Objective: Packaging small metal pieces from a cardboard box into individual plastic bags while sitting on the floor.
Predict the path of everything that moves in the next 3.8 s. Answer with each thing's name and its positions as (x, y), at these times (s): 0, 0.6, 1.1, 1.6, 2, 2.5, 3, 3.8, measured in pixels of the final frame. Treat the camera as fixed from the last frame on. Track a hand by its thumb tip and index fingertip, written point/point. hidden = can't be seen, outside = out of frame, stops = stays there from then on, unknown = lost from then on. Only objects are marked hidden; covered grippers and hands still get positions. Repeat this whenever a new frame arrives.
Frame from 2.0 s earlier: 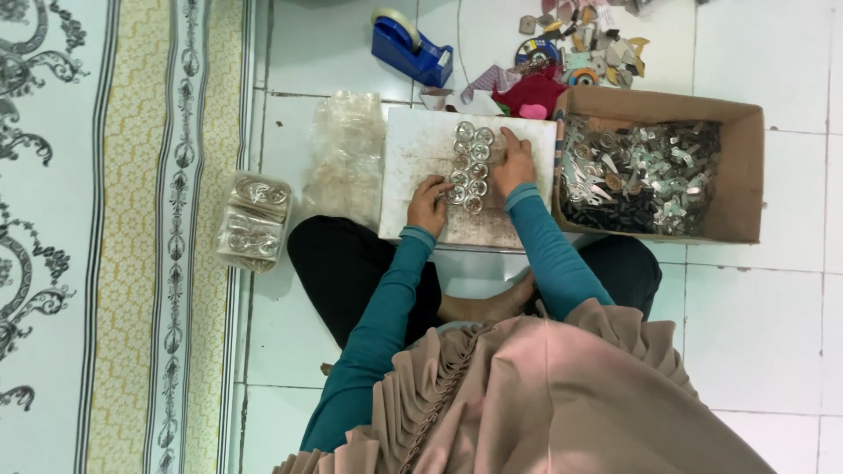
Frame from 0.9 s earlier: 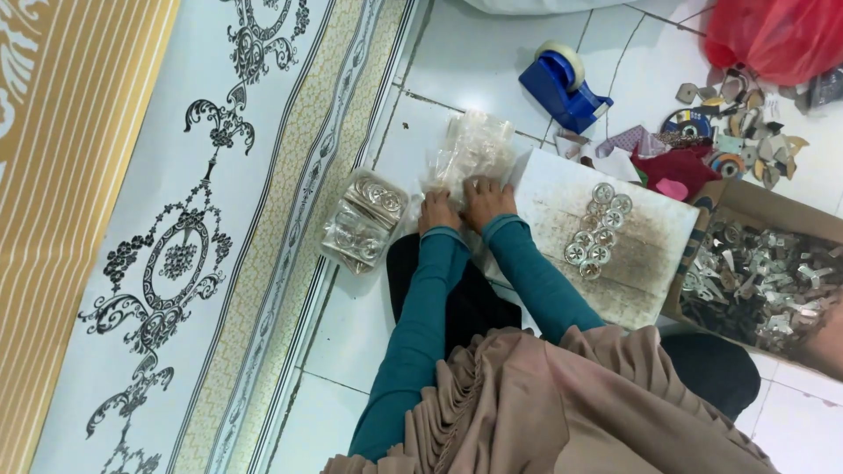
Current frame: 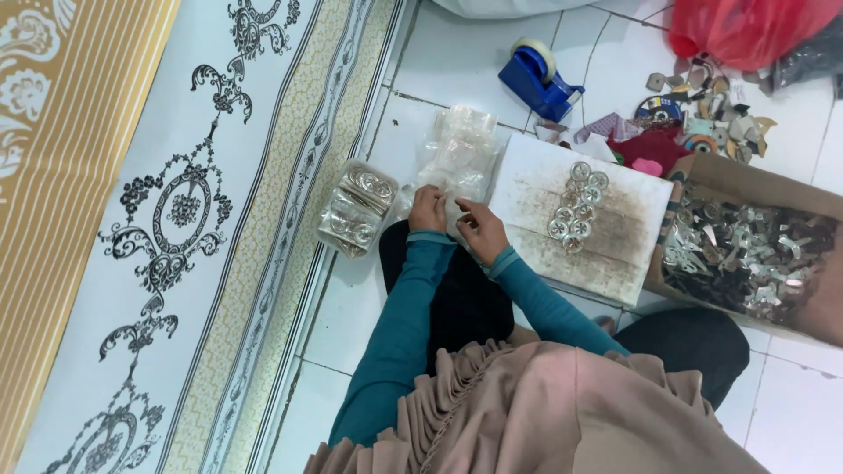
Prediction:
clear plastic bag: (452, 187) (508, 196) (513, 231) (521, 228) (526, 259) (527, 256) (528, 252) (540, 248)
left hand: (440, 192)/(440, 195) (495, 167)/(489, 161) (535, 287)/(526, 266) (536, 293)/(526, 271) (548, 305)/(538, 277) (520, 292)/(542, 264) (521, 279)/(530, 266) (543, 266)/(544, 262)
right hand: (459, 220)/(457, 197) (519, 239)/(515, 238) (522, 254)/(523, 264) (536, 272)/(545, 244) (539, 278)/(559, 250) (538, 278)/(551, 252) (566, 245)/(578, 234) (590, 245)/(599, 246)

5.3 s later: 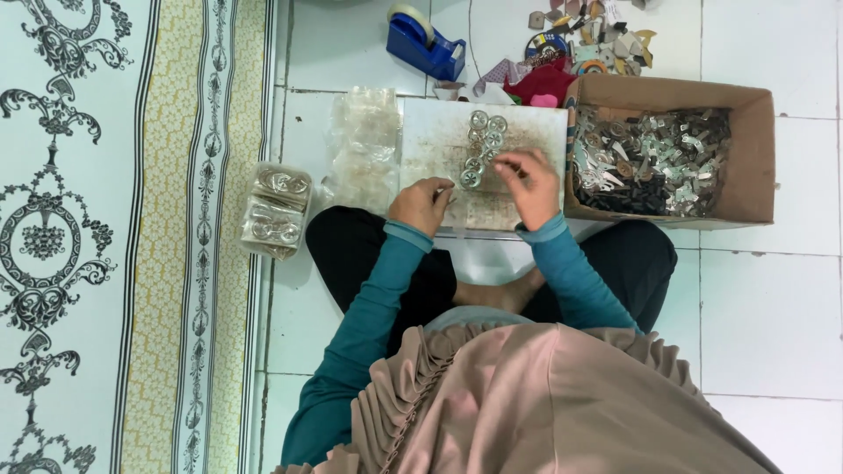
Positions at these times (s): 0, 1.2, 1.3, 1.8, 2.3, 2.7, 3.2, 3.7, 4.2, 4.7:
clear plastic bag: (454, 204) (448, 191) (447, 193) (445, 189) (452, 185) (453, 185) (457, 187) (451, 191) (451, 183) (452, 181)
left hand: (445, 188)/(449, 185) (433, 168)/(436, 164) (435, 170)/(438, 166) (427, 169)/(430, 165) (436, 169)/(441, 162) (436, 170)/(438, 164) (444, 168)/(447, 162) (438, 156)/(443, 153) (437, 164)/(437, 158) (441, 162)/(439, 159)
right hand: (497, 163)/(496, 155) (473, 177)/(476, 161) (472, 179)/(472, 160) (471, 177)/(469, 161) (469, 179)/(472, 159) (471, 183)/(478, 173) (471, 184)/(477, 165) (493, 152)/(491, 138) (491, 164)/(470, 146) (477, 177)/(483, 164)

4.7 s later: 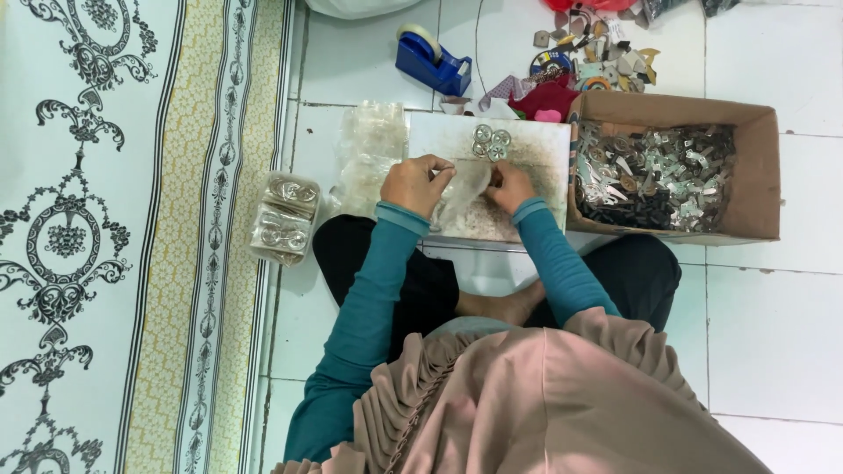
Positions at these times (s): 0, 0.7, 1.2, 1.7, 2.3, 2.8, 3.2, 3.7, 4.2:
clear plastic bag: (458, 191) (457, 194) (451, 180) (460, 176) (473, 177) (469, 185) (458, 173) (459, 177) (462, 179)
round silver metal pieces: (495, 176) (472, 164) hidden hidden hidden hidden hidden hidden hidden
round silver metal pieces: (499, 145) (499, 145) (499, 145) (500, 145) (513, 170) (478, 163) hidden hidden hidden
round silver metal pieces: (482, 140) (482, 140) (482, 140) (482, 140) (482, 140) (482, 140) (482, 140) (481, 150) (495, 155)
left hand: (448, 172)/(447, 169) (454, 165)/(455, 161) (439, 150)/(440, 149) (442, 157)/(442, 155) (457, 158)/(456, 157) (460, 156)/(460, 152) (449, 136)/(454, 135) (448, 148)/(450, 145) (450, 152)/(452, 149)
right hand: (485, 188)/(490, 176) (475, 164)/(474, 143) (510, 131)/(514, 115) (495, 155)/(504, 134) (515, 170)/(525, 163) (485, 170)/(489, 166) (514, 124)/(517, 115) (481, 159)/(480, 143) (506, 154)/(493, 141)

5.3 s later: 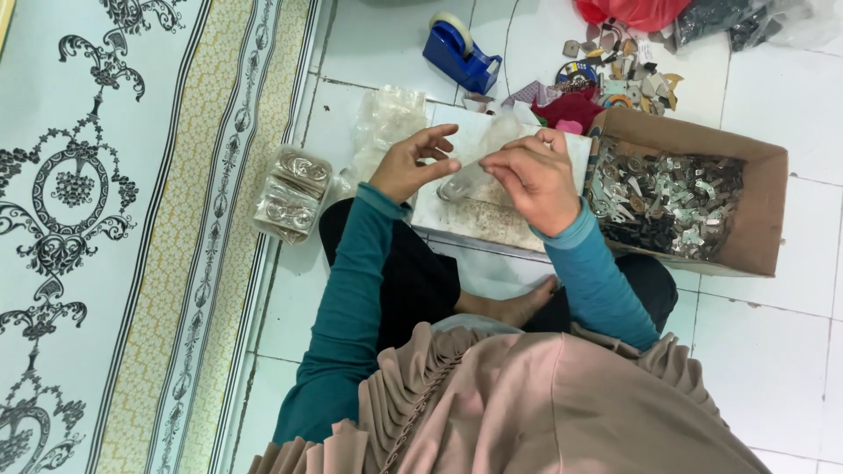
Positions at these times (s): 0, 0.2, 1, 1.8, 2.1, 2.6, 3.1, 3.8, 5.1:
clear plastic bag: (482, 161) (489, 168) (466, 204) (515, 200) (507, 226) (499, 228) (484, 241) (494, 246) (492, 248)
left hand: (458, 165)/(452, 126) (464, 228)/(466, 176) (478, 229)/(490, 246) (455, 209)/(448, 194) (440, 219)/(440, 208) (457, 224)/(453, 227) (485, 228)/(470, 198) (493, 227)/(492, 232) (489, 218)/(482, 219)
right hand: (487, 164)/(484, 162) (502, 161)/(499, 160) (513, 197)/(499, 198) (506, 220)/(520, 220) (475, 250)/(467, 256) (467, 218)/(484, 202) (493, 204)/(493, 204) (502, 206)/(505, 203) (506, 222)/(501, 192)

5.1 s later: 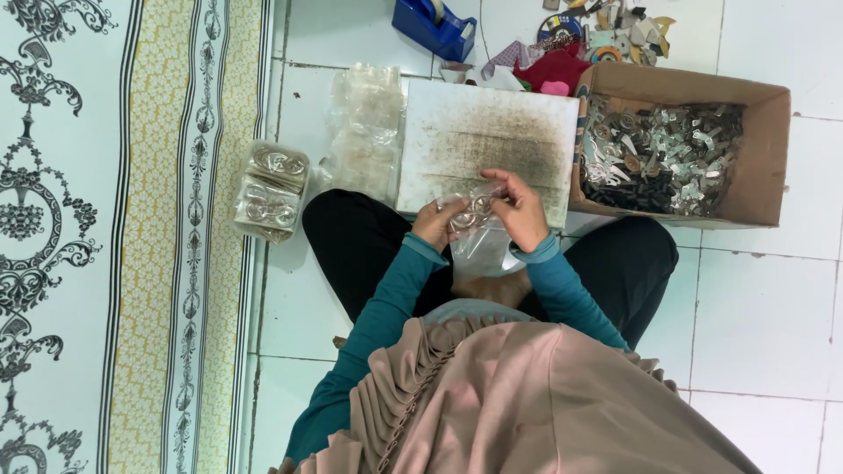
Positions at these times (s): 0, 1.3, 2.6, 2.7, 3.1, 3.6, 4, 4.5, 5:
left hand: (473, 199)/(467, 200) (476, 221)/(467, 201) (483, 220)/(481, 213) (491, 231)/(488, 215) (486, 230)/(482, 225) (471, 215)/(477, 226) (475, 221)/(477, 210) (460, 215)/(452, 193) (463, 218)/(452, 198)
right hand: (491, 202)/(483, 171) (477, 200)/(481, 189) (483, 200)/(481, 165) (485, 195)/(481, 164) (494, 201)/(497, 176) (499, 195)/(500, 170) (487, 210)/(491, 169) (474, 227)/(483, 169) (480, 215)/(491, 175)

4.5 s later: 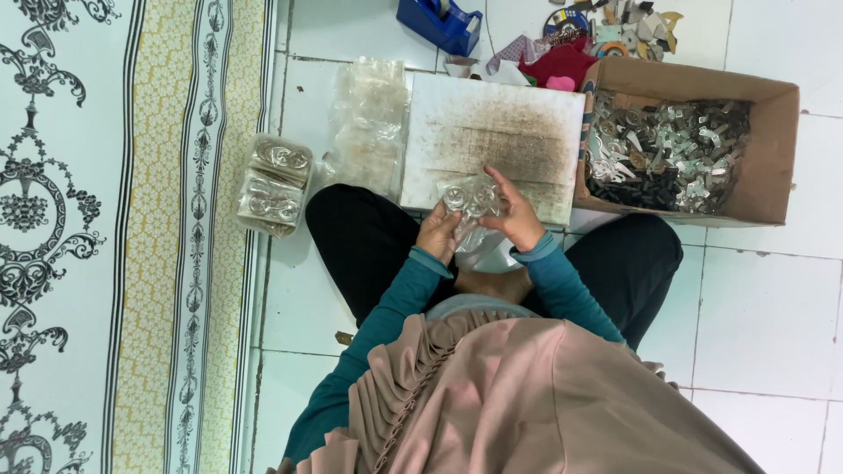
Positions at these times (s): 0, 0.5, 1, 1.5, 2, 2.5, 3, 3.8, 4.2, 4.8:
clear plastic bag: (478, 220) (479, 223) (480, 233) (478, 187) (482, 190) (482, 187) (482, 191) (477, 191) (480, 194) (480, 198)
left hand: (462, 210)/(454, 188) (466, 213)/(455, 192) (463, 200)/(451, 198) (455, 175)/(441, 157) (473, 176)/(485, 154) (487, 179)/(491, 147) (490, 193)/(497, 164) (442, 222)/(473, 198) (457, 212)/(476, 199) (457, 218)/(475, 195)
right hand: (476, 221)/(487, 163) (483, 209)/(494, 170) (490, 204)/(493, 178) (499, 177)/(509, 150) (499, 183)/(505, 157) (497, 199)/(506, 167) (507, 190)/(505, 176) (488, 193)/(497, 161) (513, 221)/(500, 197) (496, 217)/(491, 208)

